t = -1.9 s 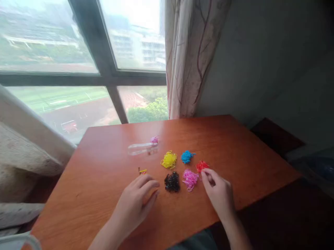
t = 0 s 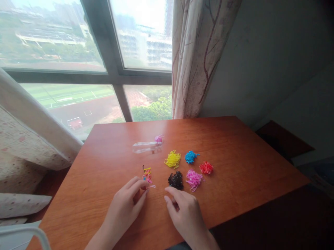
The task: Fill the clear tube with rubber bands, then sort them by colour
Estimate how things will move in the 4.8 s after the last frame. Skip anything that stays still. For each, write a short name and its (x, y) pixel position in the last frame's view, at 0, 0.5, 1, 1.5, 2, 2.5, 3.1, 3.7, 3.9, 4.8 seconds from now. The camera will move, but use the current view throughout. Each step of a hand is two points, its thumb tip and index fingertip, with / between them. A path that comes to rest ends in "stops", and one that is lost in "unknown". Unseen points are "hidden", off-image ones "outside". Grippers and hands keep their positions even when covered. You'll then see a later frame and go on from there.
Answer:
pink rubber band: (152, 186) (178, 186) (197, 181) hidden hidden hidden hidden hidden hidden hidden
pink rubber band: hidden hidden hidden hidden hidden (145, 180) (173, 178) hidden hidden hidden
left hand: (146, 190)/(150, 190) (152, 195)/(159, 193) (142, 188)/(146, 185) (143, 187)/(144, 184) (141, 180)/(144, 178) (143, 181)/(142, 183) (166, 176)/(168, 179) (182, 173)/(186, 168) (156, 172)/(158, 172) (140, 183)/(142, 185)
right hand: (169, 197)/(164, 191) (185, 189)/(180, 189) (201, 184)/(199, 182) (201, 184)/(199, 182) (202, 184)/(199, 184) (185, 193)/(181, 195) (170, 206)/(166, 212) (170, 205)/(166, 211) (168, 204)/(164, 209) (156, 185)/(154, 186)

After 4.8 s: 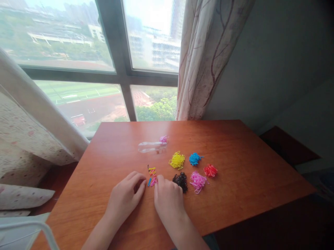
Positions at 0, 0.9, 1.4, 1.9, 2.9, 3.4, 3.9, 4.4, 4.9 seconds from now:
pink rubber band: (155, 181) (206, 179) (207, 179) (211, 192) (202, 182) hidden hidden hidden hidden
blue rubber band: (149, 183) (149, 183) (149, 183) (149, 183) (149, 183) (149, 183) (151, 181) (150, 180) (187, 163)
left hand: (144, 182)/(146, 183) (145, 182)/(146, 184) (145, 182)/(146, 183) (145, 182)/(145, 183) (145, 182)/(146, 183) (146, 183)/(146, 184) (148, 186)/(147, 186) (146, 183)/(146, 185) (182, 164)/(183, 165)
right hand: (159, 184)/(158, 185) (210, 180)/(209, 181) (209, 179)/(207, 181) (216, 186)/(214, 185) (206, 183)/(203, 185) (207, 184)/(204, 186) (210, 185)/(206, 186) (209, 188)/(206, 190) (182, 203)/(176, 203)

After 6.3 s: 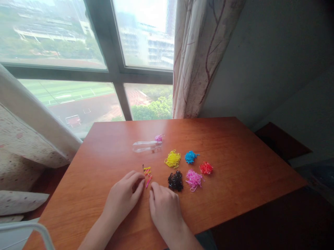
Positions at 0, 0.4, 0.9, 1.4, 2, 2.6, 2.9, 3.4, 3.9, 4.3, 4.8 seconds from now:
red rubber band: (151, 178) (150, 179) (164, 176) (210, 168) hidden hidden hidden hidden hidden hidden hidden
pink rubber band: (148, 185) (148, 185) (148, 185) (148, 185) (148, 185) (147, 184) (151, 184) (193, 174) hidden hidden hidden
left hand: (143, 181)/(145, 183) (143, 181)/(144, 186) (144, 181)/(144, 186) (144, 182)/(144, 186) (144, 183)/(144, 186) (145, 190)/(145, 192) (146, 187)/(147, 190) (189, 181)/(189, 184) (178, 174)/(178, 176) (140, 167)/(142, 166) (140, 172)/(142, 175)
right hand: (155, 193)/(151, 194) (155, 183)/(151, 181) (167, 178)/(163, 179) (215, 170)/(212, 169) (212, 173)/(210, 170) (169, 202)/(162, 203) (168, 205)/(162, 209) (167, 207)/(164, 213) (167, 207)/(161, 210) (165, 206)/(161, 210) (161, 204)/(157, 209)

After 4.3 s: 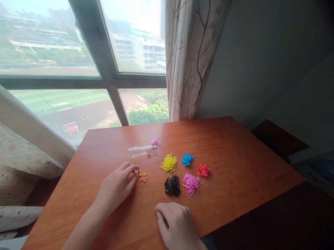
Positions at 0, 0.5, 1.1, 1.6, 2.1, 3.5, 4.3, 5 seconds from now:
black rubber band: (139, 172) (140, 179) (140, 182) (163, 186) hidden hidden hidden hidden
yellow rubber band: (143, 174) (143, 174) (143, 174) hidden hidden (163, 162) hidden hidden
left hand: (136, 173)/(138, 173) (136, 179)/(138, 182) (135, 183)/(137, 186) (156, 185)/(159, 190) (161, 178)/(165, 179) (159, 165)/(162, 167) (138, 177)/(139, 178) (137, 178)/(139, 180)
right hand: (162, 213)/(158, 218) (158, 211)/(154, 217) (159, 211)/(153, 216) (160, 216)/(154, 220) (159, 217)/(153, 220) (154, 209)/(146, 208) (151, 192)/(148, 185) (151, 183)/(149, 187)

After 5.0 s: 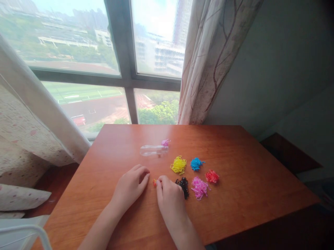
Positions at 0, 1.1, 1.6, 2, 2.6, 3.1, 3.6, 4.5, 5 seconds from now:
red rubber band: (156, 182) (217, 174) hidden hidden hidden hidden hidden hidden hidden
left hand: (147, 175)/(149, 177) (148, 175)/(148, 177) (148, 175)/(148, 177) (149, 182)/(154, 183) (149, 183)/(149, 188) (148, 185)/(149, 188) (150, 186)/(150, 189) (152, 185)/(154, 189) (154, 187)/(154, 192)
right hand: (160, 181)/(158, 185) (221, 172)/(218, 172) (221, 177)/(218, 176) (175, 197)/(168, 196) (159, 190)/(157, 188) (158, 189)/(155, 190) (159, 186)/(156, 186) (159, 190)/(154, 191) (159, 190)/(155, 192)

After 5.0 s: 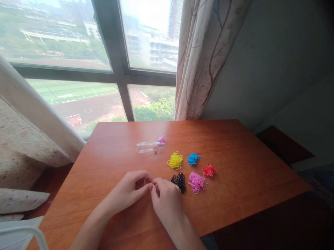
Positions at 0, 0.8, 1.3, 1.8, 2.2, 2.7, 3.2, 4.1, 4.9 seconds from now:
yellow rubber band: (152, 180) (155, 175) (176, 155) hidden hidden hidden hidden hidden hidden
red rubber band: hidden (153, 198) (151, 205) (153, 203) (205, 176) (213, 169) hidden hidden hidden
left hand: (151, 184)/(151, 188) (152, 174)/(152, 177) (173, 154)/(176, 156) (167, 157)/(170, 157) (150, 173)/(152, 174) (151, 174)/(153, 176) (151, 174)/(153, 176) (153, 172)/(147, 182) (153, 172)/(148, 182)
right hand: (156, 186)/(153, 188) (158, 198)/(154, 200) (158, 205)/(155, 210) (160, 205)/(155, 207) (209, 179)/(207, 178) (217, 168)/(216, 168) (218, 173)/(216, 172) (147, 184)/(146, 197) (147, 184)/(148, 196)

